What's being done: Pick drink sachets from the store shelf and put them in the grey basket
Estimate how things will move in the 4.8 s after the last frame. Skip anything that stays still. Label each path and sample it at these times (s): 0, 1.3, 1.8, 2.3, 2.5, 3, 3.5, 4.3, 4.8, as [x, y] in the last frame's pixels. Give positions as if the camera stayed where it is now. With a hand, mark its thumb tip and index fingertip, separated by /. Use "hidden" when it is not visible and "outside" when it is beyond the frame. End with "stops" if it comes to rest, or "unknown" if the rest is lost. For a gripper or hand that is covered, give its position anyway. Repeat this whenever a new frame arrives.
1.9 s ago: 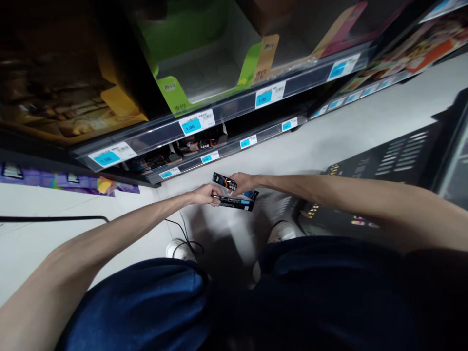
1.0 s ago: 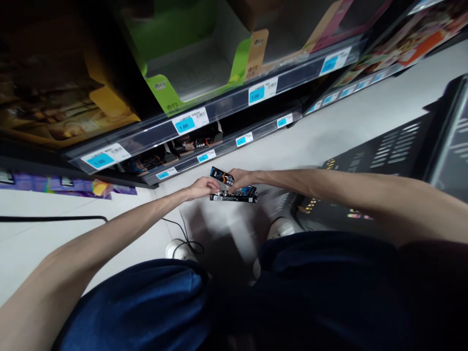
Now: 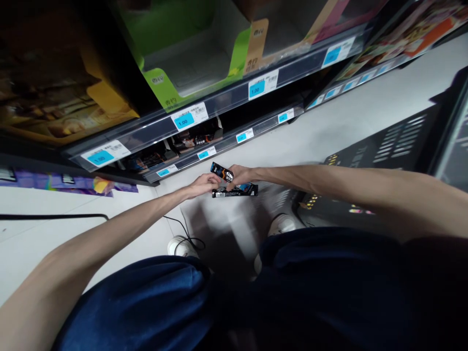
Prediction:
black and blue drink sachet: [234, 178] [232, 178] [227, 181] [240, 172] [242, 183] [220, 186] [224, 174] [237, 200] [235, 203]
black and blue drink sachet: [234, 192] [235, 191] [221, 198] [223, 189] [223, 189] [213, 188] [204, 180] hidden hidden
left hand: [219, 188]/[221, 184] [218, 193]/[221, 183] [215, 192]/[219, 193] unknown
right hand: [228, 190]/[230, 184] [226, 190]/[226, 183] [220, 194]/[219, 189] [236, 181]/[236, 176] [237, 190]/[239, 181] [214, 189]/[217, 185] [210, 181]/[215, 178] [223, 202]/[228, 203] [224, 205]/[229, 207]

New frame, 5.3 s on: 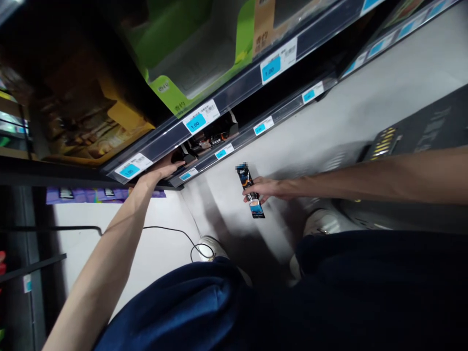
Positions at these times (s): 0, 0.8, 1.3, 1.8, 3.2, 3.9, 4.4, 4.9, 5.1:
black and blue drink sachet: [250, 191] [246, 180] [245, 183] [242, 186] [239, 190] [237, 175] [234, 177] [229, 158] [225, 155]
left hand: [183, 161]/[180, 152] [242, 192]/[239, 191] [251, 195]/[240, 189] [246, 187]/[236, 186] [237, 178]/[237, 181] [245, 187]/[237, 175] [241, 176]/[240, 172] [230, 149]/[241, 164] [227, 147]/[236, 160]
right hand: [243, 194]/[244, 197] [239, 183]/[241, 186] [237, 175]/[241, 184] [235, 190]/[245, 196] [238, 197]/[243, 196] [238, 184]/[240, 182] [233, 174]/[244, 173] [230, 150]/[242, 154] [226, 147]/[238, 147]

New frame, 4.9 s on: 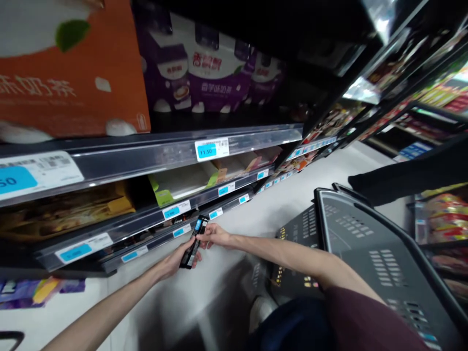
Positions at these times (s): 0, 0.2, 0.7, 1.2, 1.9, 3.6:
black and blue drink sachet: [194, 242] [191, 239] [198, 230] [212, 236] [209, 233] hidden
left hand: [196, 234]/[202, 247] [194, 233]/[199, 245] [202, 233]/[202, 225] [214, 247]/[215, 246] [203, 241]/[204, 235] unknown
right hand: [198, 237]/[204, 239] [195, 234]/[203, 233] [196, 214]/[196, 219] [211, 215]/[207, 223] [218, 217]/[216, 223] [288, 228]/[281, 231]

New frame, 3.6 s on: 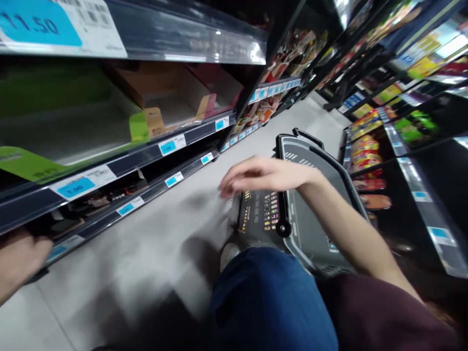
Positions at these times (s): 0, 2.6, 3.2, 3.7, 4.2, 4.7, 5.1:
black and blue drink sachet: hidden [154, 241] [159, 243] [147, 235] [151, 238] stops
right hand: [236, 183]/[230, 188] [146, 228]/[146, 230] [160, 236]/[160, 236] [159, 217]/[157, 210] [151, 243]/[156, 250] [148, 243]/[156, 252] [148, 244]/[156, 254]

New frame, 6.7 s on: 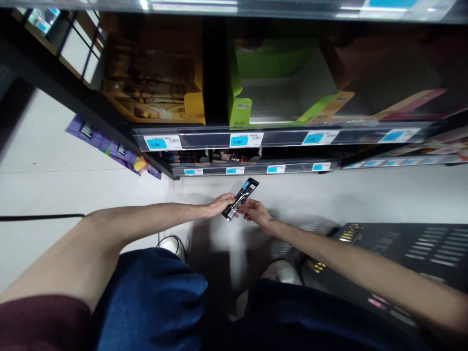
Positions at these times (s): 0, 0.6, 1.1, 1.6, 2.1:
left hand: [239, 201]/[237, 202] [241, 204]/[235, 205] [245, 206]/[243, 212] [245, 206]/[243, 211] [244, 209]/[243, 201]

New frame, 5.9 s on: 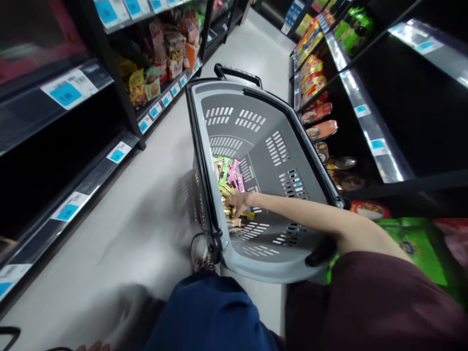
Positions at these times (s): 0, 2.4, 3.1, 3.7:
bunch of yellow drink sachets: [230, 204] hidden outside [96, 307]

